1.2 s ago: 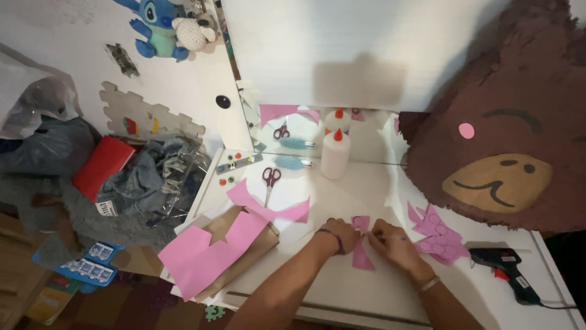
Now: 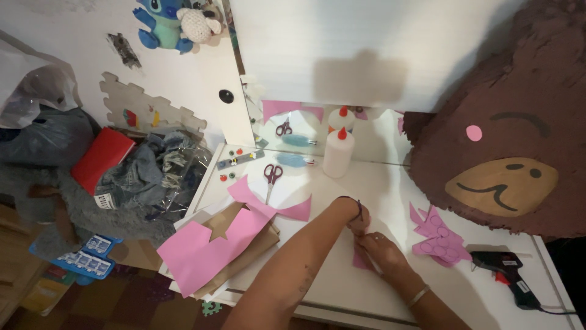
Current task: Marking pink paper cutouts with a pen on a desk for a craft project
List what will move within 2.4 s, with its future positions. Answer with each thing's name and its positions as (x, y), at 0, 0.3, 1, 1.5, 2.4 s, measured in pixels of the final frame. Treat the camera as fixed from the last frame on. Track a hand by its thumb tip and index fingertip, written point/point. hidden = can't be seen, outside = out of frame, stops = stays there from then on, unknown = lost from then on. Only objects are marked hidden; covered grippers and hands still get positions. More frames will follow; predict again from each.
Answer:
pen: (368, 242) (369, 245) (378, 242) (386, 245) (378, 250)
left hand: (357, 229)/(353, 232) (356, 230)/(354, 230) (361, 237)/(350, 233) (342, 232)/(353, 225) (357, 229)/(349, 228)
right hand: (359, 247)/(357, 243) (359, 249)/(358, 244) (372, 240)/(375, 243) (372, 234)/(374, 230) (359, 250)/(371, 244)

